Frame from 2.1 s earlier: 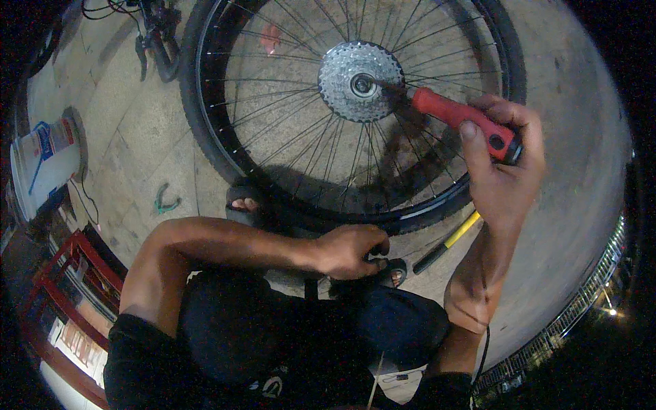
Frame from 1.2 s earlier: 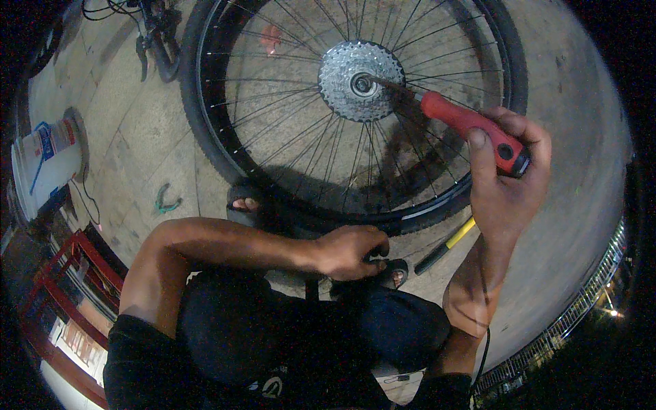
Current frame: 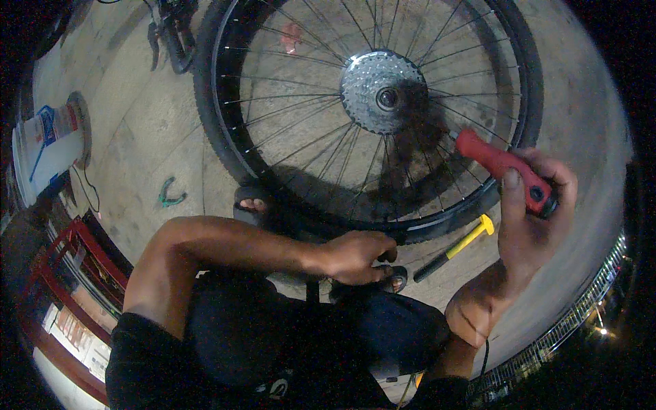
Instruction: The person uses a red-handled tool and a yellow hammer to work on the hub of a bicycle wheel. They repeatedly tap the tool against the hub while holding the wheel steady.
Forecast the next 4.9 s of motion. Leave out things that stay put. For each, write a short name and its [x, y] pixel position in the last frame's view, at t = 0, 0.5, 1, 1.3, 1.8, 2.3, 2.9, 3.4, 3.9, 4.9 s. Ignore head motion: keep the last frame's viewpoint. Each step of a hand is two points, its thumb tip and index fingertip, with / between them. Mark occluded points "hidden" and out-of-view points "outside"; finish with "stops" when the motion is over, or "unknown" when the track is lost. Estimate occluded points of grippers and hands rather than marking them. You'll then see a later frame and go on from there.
red-handled screwdriver: [489, 157] [479, 166] [465, 166] [435, 183] [413, 183] [412, 185] [490, 200] [545, 183] [485, 212] [472, 230]
left hand: [383, 276]/[390, 257] [383, 279]/[389, 258] [388, 231]/[391, 213] [366, 146]/[353, 111] [378, 124]/[379, 70] [377, 123]/[378, 75] [385, 127]/[382, 72] [381, 126]/[370, 67] [371, 120]/[378, 69] [353, 105]/[346, 57]
right hand: [508, 170]/[535, 159] [499, 173]/[525, 162] [464, 175]/[497, 155] [422, 209]/[454, 171] [406, 213]/[418, 194] [401, 217]/[416, 208] [483, 221]/[520, 211] [562, 205]/[569, 200] [484, 219]/[487, 214] [368, 136]/[380, 81]

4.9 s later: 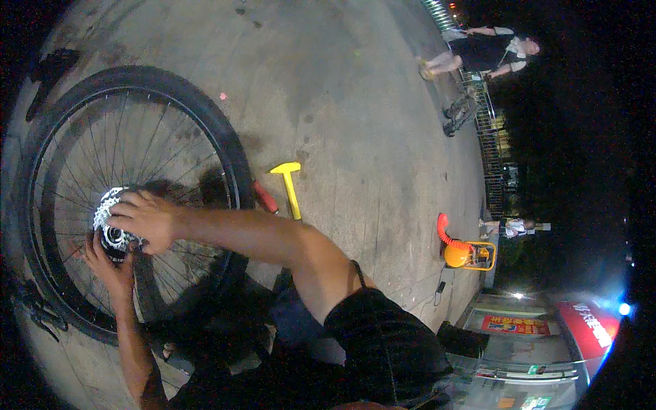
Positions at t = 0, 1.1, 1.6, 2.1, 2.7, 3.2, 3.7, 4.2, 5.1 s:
left hand: [127, 243]/[95, 229] [140, 243]/[106, 227] [138, 243]/[105, 227] [144, 243]/[104, 223] [142, 240]/[107, 221] stops
right hand: [145, 249]/[111, 223] [144, 232]/[113, 211] stops

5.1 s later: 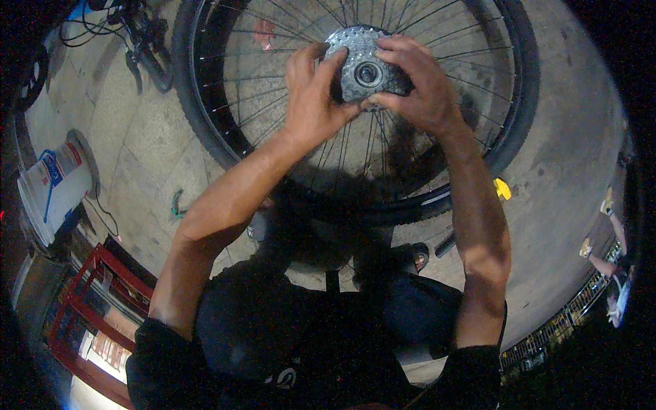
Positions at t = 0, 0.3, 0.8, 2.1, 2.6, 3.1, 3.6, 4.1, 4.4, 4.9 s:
left hand: [364, 102]/[345, 49] [368, 103]/[345, 51] [367, 104]/[338, 53] [362, 104]/[336, 54] [358, 102]/[332, 53] [353, 103]/[323, 48] [364, 100]/[338, 46] [364, 99]/[337, 49] [369, 99]/[339, 47] [365, 93]/[340, 43]
right hand: [376, 98]/[379, 52] [380, 99]/[380, 52] [378, 96]/[374, 50] [367, 84]/[381, 46] [365, 90]/[374, 77] [361, 88]/[370, 75] [364, 87]/[375, 72] [366, 91]/[379, 77] [364, 91]/[380, 77] [364, 90]/[372, 76]

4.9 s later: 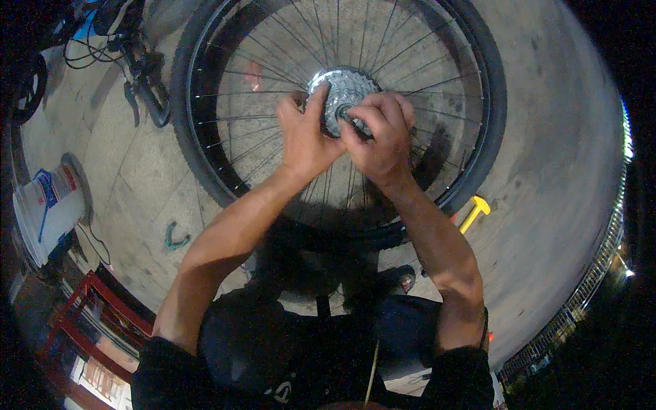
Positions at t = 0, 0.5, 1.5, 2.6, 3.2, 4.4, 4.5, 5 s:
right hand: [345, 127]/[352, 115] [370, 147]/[384, 122] [340, 117]/[364, 101] [346, 125]/[371, 120] [345, 124]/[360, 116] [351, 125]/[359, 116] [349, 127]/[357, 117] [349, 126]/[357, 112]

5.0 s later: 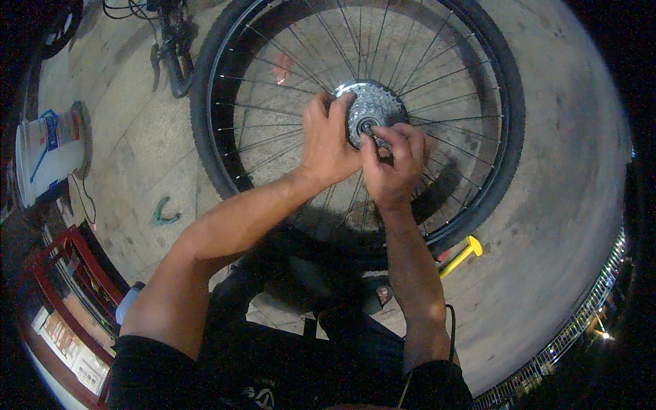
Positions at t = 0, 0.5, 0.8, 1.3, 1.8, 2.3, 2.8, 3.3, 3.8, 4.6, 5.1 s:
left hand: [371, 143]/[347, 93] [377, 157]/[351, 94] [365, 152]/[349, 97] [365, 149]/[351, 96] [364, 147]/[349, 95] [364, 150]/[349, 96] [364, 149]/[348, 97] [370, 152]/[348, 99] stops
right hand: [366, 140]/[378, 128] [408, 139]/[414, 117] [375, 146]/[385, 119] [367, 137]/[378, 127] [370, 142]/[382, 128] [374, 145]/[382, 128] [373, 138]/[380, 126] [376, 141]/[383, 120] [384, 147]/[396, 109] [379, 150]/[394, 112] [378, 151]/[394, 112]

